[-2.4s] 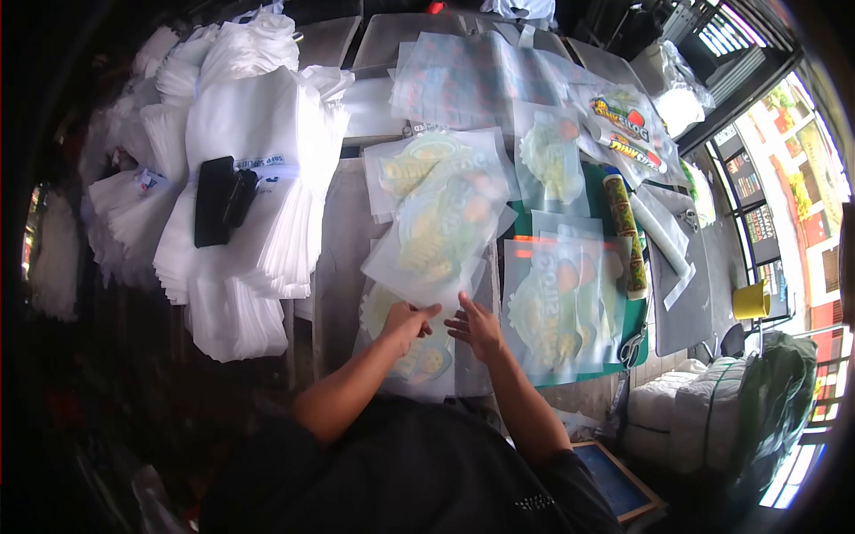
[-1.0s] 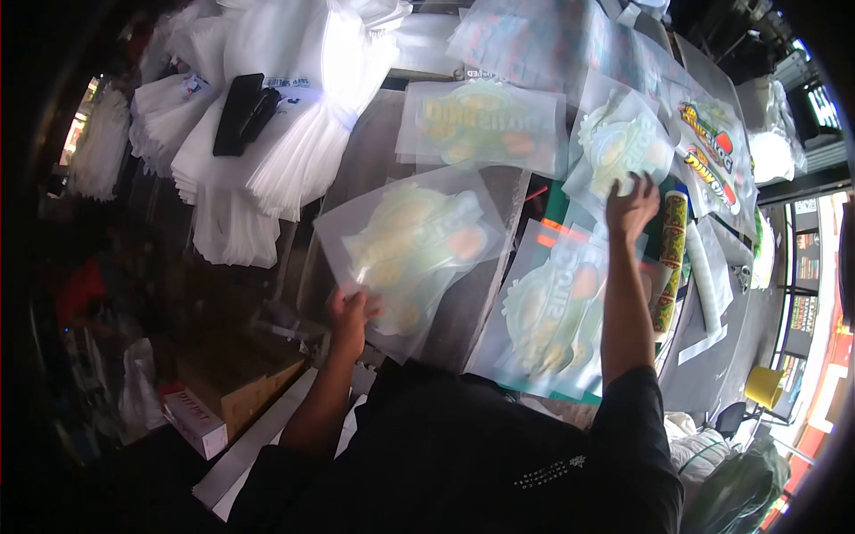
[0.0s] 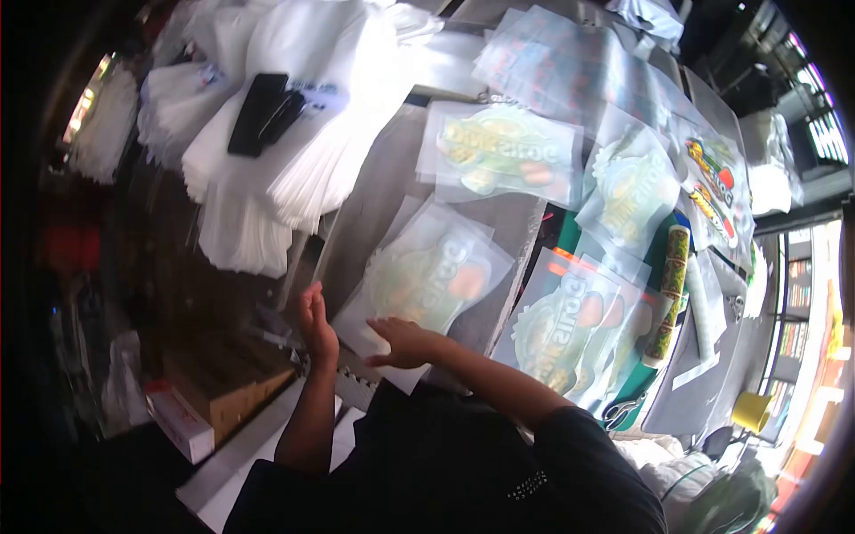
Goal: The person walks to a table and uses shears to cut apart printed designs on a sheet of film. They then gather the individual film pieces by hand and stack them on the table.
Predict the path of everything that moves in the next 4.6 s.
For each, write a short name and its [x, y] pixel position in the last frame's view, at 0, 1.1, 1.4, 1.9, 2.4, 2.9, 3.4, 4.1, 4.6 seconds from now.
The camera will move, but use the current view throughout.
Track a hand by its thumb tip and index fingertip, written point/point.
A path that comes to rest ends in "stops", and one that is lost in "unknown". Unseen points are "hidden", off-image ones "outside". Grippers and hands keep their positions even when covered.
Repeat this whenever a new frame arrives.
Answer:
printed logo film sheet: [422, 283] [472, 208] [462, 258] [462, 258] hidden hidden hidden hidden hidden
printed logo film sheet: [501, 151] [501, 151] [507, 150] [471, 203] [438, 286] [430, 304] hidden hidden hidden
printed logo film sheet: hidden hidden hidden [524, 135] [499, 142] [524, 176] [460, 278] [473, 308] hidden
printed logo film sheet: hidden hidden hidden hidden hidden [530, 101] [530, 101] [513, 156] [438, 289]
left hand: [322, 291]/[324, 279] [426, 266]/[413, 271] [459, 149]/[436, 134] [415, 260]/[412, 252] [429, 138]/[415, 128] [456, 213]/[456, 185] [437, 176]/[418, 141] [448, 162]/[451, 158] [371, 313]/[363, 296]
right hand: [370, 357]/[373, 320] [441, 305]/[446, 313] [442, 333]/[453, 341] [476, 314]/[468, 316] [445, 322]/[460, 321] [495, 329]/[485, 326] [493, 322]/[468, 312] [519, 361]/[555, 346] [527, 418]/[558, 392]

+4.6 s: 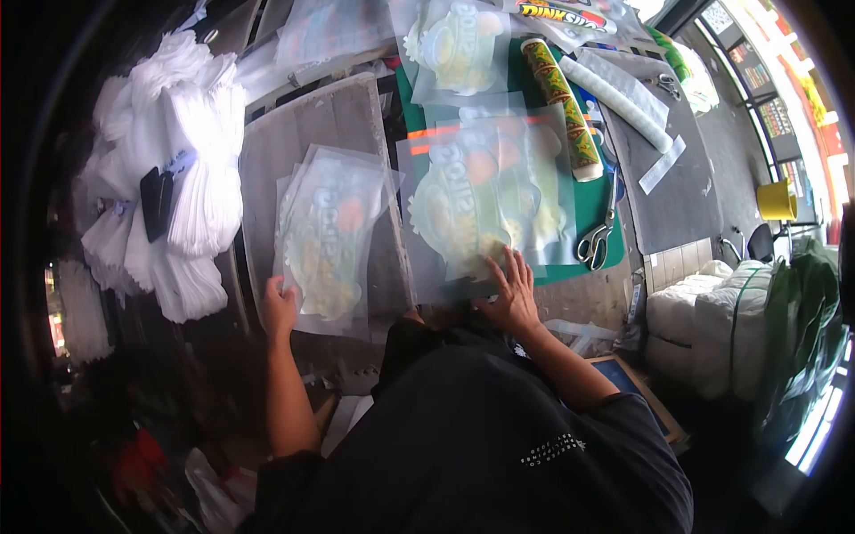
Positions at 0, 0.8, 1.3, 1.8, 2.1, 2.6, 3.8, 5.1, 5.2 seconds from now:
printed logo film sheet: [454, 214] [468, 220] [460, 232] [325, 299] [264, 334] [219, 349] [250, 330] [346, 235] [344, 238]
left hand: [294, 286]/[283, 277] [434, 297]/[409, 268] [419, 291]/[388, 265] [243, 316]/[247, 287] [167, 326]/[164, 288] [153, 355]/[151, 321] [122, 305]/[121, 271] [329, 308]/[325, 301] [322, 307]/[313, 300]
right hand: [479, 300]/[490, 256] [508, 299]/[512, 291] [470, 327]/[472, 313] [441, 252]/[463, 201] [360, 280]/[365, 232] [327, 294]/[322, 265] [349, 304]/[345, 267] [380, 290]/[379, 288] [381, 289]/[383, 287]

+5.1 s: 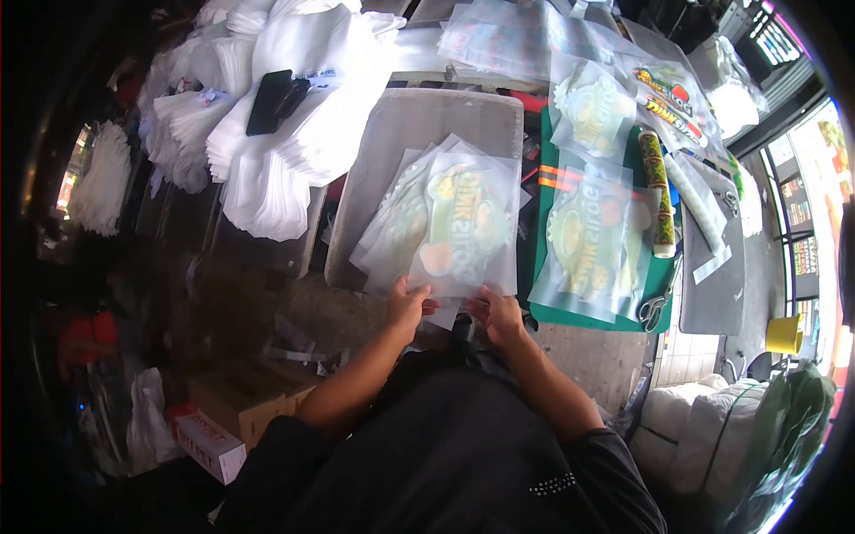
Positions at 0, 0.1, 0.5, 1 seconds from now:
printed logo film sheet: [465, 224] [462, 226] [463, 262] [438, 224]
left hand: [427, 282]/[420, 276] [420, 279]/[407, 270] [392, 237]/[353, 196] [376, 255]/[374, 250]
right hand: [484, 284]/[480, 283] [487, 283]/[485, 283] [543, 273]/[542, 264] [565, 262]/[574, 246]

